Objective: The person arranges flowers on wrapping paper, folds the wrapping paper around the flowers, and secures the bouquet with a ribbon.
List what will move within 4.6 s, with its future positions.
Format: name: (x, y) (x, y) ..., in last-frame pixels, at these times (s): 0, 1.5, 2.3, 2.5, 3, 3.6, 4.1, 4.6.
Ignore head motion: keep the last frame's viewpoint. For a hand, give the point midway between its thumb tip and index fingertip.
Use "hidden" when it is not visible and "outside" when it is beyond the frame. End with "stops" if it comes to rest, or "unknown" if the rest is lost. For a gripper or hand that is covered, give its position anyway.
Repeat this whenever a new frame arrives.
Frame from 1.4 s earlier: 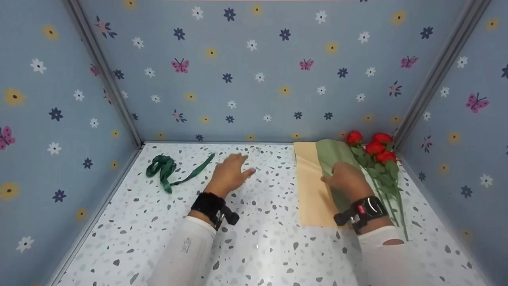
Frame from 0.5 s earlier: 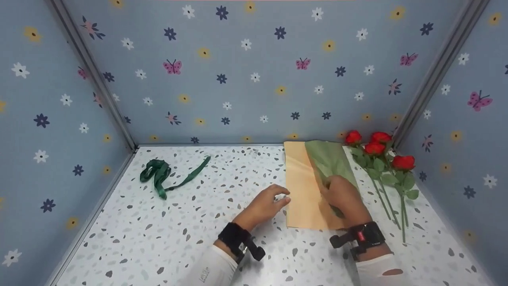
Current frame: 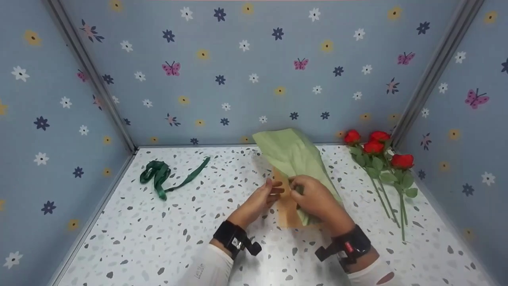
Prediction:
green and tan wrapping paper: (300, 171) (270, 171) (277, 172) (283, 182) (284, 200) (286, 204) stops
left hand: (271, 177) (246, 171) (239, 174) (238, 185) (236, 186) (244, 196) (243, 204) (243, 204)
right hand: (286, 188) (309, 183) (346, 148) (345, 156) (339, 178) (325, 181) (314, 197) (316, 193)

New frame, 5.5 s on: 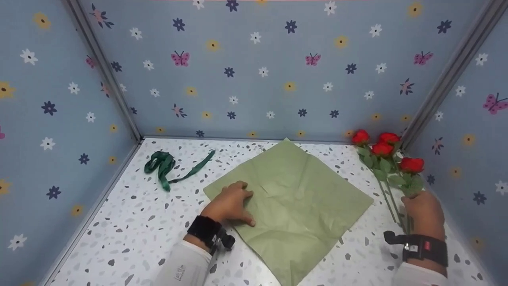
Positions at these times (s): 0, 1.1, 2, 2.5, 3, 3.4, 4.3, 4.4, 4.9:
red rose with stem: (410, 188) (418, 193) (333, 169) (280, 176) (270, 178) stops
right hand: (400, 196) (407, 203) (320, 176) (278, 186) (270, 188) (268, 195) (319, 175) (327, 175) (367, 176)

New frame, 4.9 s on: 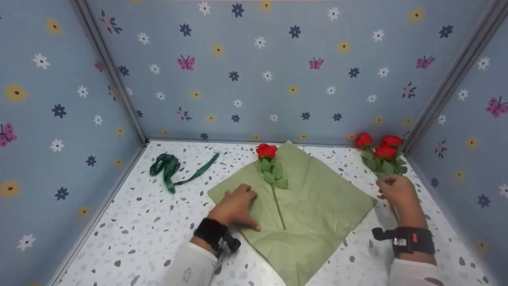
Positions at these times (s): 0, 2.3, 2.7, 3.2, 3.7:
red rose with stem: (400, 168) (414, 153) (376, 132) (310, 147) (286, 163)
right hand: (371, 179) (408, 192) (367, 173) (309, 182) (286, 193)

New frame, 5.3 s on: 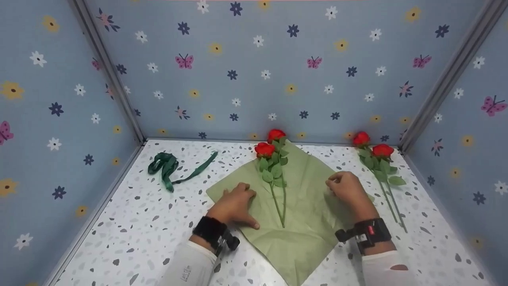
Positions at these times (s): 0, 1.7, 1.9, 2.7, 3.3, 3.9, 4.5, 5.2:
red rose with stem: (387, 180) hidden (395, 180) (360, 159) (305, 165) (291, 171) (287, 174) (287, 174)

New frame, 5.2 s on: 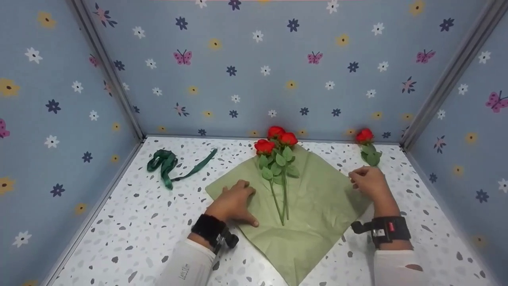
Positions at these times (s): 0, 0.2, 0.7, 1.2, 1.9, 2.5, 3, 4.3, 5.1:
red rose with stem: (375, 162) (375, 162) (375, 162) (376, 168) (376, 168) (370, 157) (318, 155) (295, 164) (295, 164)
right hand: (344, 171) (365, 175) (381, 192) (380, 194) (380, 193) (358, 179) (309, 176) (288, 186) (329, 189)

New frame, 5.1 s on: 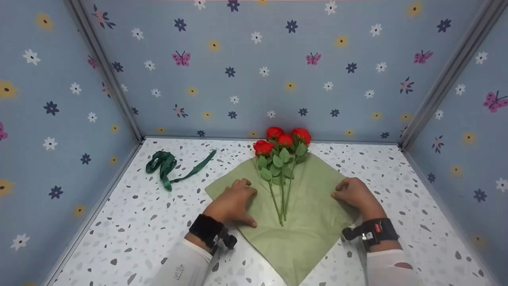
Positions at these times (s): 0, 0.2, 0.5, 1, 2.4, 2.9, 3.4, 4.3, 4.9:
left hand: (251, 206) (249, 213) (244, 222) (242, 227) (244, 221) (240, 212) (240, 211) (244, 212) (237, 215)
right hand: (328, 189) (329, 189) (329, 190) (328, 189) (327, 188) (319, 194) (316, 214) (314, 212) (277, 218)

